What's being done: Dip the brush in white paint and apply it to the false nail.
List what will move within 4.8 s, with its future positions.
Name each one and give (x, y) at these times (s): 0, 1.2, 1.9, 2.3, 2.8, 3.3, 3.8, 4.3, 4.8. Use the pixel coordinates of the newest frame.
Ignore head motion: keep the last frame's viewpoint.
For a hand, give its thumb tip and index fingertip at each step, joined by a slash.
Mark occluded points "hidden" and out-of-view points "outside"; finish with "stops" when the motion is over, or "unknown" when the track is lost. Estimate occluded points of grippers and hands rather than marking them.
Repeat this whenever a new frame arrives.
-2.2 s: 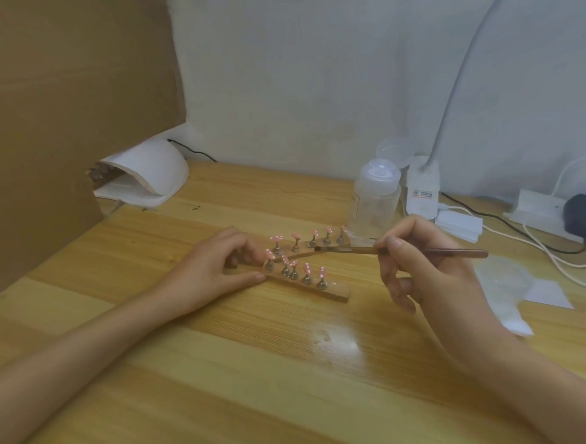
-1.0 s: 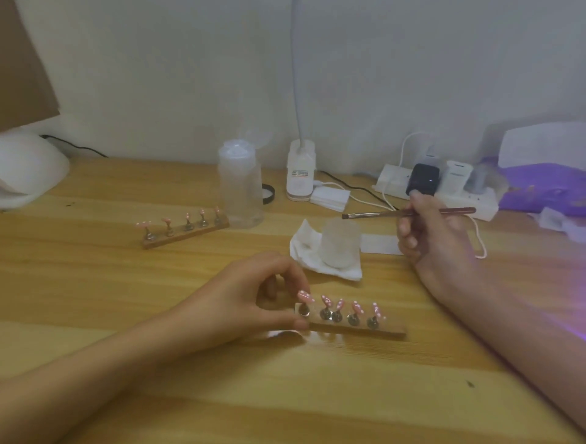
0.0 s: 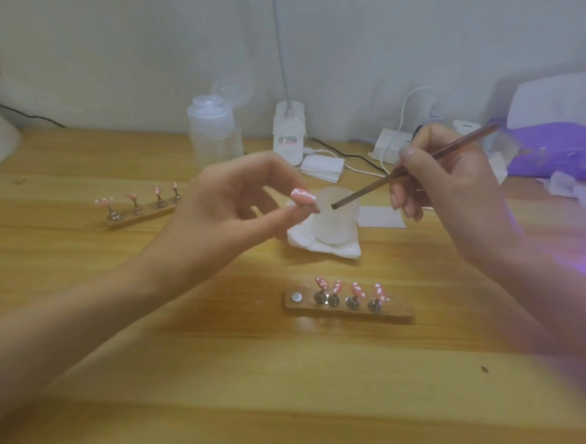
brown-handled nail brush: (416, 167) (394, 175) (411, 182) (408, 179) (398, 182) (405, 183) (394, 182) (408, 182) (399, 184)
pink dotted false nail on metal holder: (303, 199) (310, 193) (318, 189) (320, 199) stops
left hand: (317, 210)/(309, 201) (316, 198)/(309, 198) (310, 195)/(307, 196) (313, 205)/(307, 205) (312, 208)/(309, 206) (314, 207)/(308, 205) stops
right hand: (400, 146)/(409, 168) (371, 159)/(380, 185) (416, 156)/(415, 181) (418, 150)/(415, 178) (408, 150)/(409, 181) (408, 154)/(412, 180) (404, 150)/(406, 181) (413, 157)/(417, 182) (402, 154)/(408, 182)

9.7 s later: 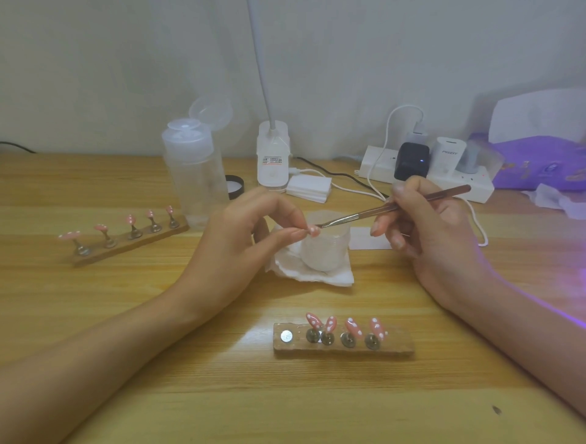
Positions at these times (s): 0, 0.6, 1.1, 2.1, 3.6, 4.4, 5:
brown-handled nail brush: (393, 207) (389, 205) (400, 205) (441, 195) (392, 205) (393, 207) (404, 201)
right hand: (391, 179)/(400, 207) (396, 177)/(398, 201) (403, 178)/(406, 202) (440, 167)/(446, 195) (408, 175)/(394, 201) (405, 176)/(395, 204) (412, 173)/(406, 199)

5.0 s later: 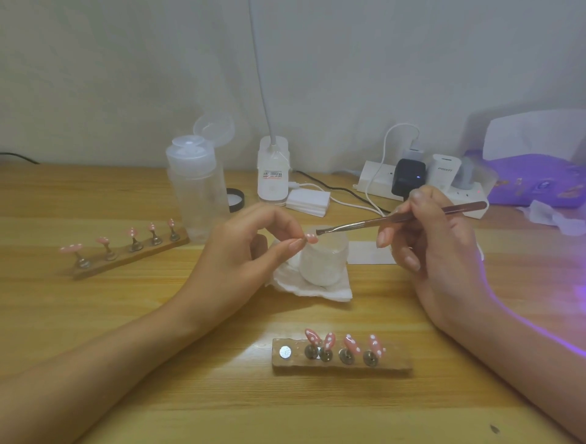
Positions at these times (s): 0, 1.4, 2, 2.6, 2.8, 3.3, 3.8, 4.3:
brown-handled nail brush: (401, 218) (405, 221) (407, 222) (405, 222) (405, 222) (411, 217) (380, 211) (388, 211)
pink dotted false nail on metal holder: (310, 239) (282, 344) stops
pink dotted false nail on metal holder: (312, 344) (312, 344) (312, 344) (312, 344) (317, 347) (298, 267) (280, 214) (293, 221)
left hand: (303, 241)/(300, 244) (296, 363)/(293, 348) (283, 354)/(287, 349) (313, 354)/(318, 343) (325, 358)/(320, 346) (313, 274)/(297, 277) (286, 223)/(283, 224) (294, 231)/(294, 230)
right hand: (408, 191)/(403, 216) (410, 195)/(406, 217) (414, 195)/(409, 217) (411, 197)/(409, 218) (410, 198)/(409, 218) (416, 189)/(413, 214) (359, 195)/(368, 221) (383, 183)/(392, 212)

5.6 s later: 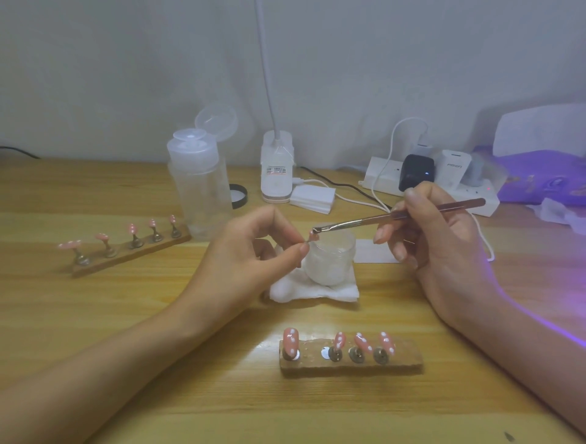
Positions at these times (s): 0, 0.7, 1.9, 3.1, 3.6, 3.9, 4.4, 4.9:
brown-handled nail brush: (399, 216) (396, 218) (389, 211) (401, 217) (406, 223) (406, 225) (407, 218) (412, 222)
pink dotted false nail on metal holder: (311, 238) (312, 239) (306, 227) (315, 237) stops
left hand: (305, 248)/(295, 254) (307, 247)/(299, 251) (302, 236)/(306, 236) (313, 244)/(306, 250) stops
right hand: (408, 188)/(407, 215) (404, 191)/(406, 217) (368, 190)/(386, 218) (409, 189)/(412, 217) (408, 193)/(417, 222) (407, 195)/(414, 222) (412, 188)/(416, 219) (415, 192)/(417, 221)

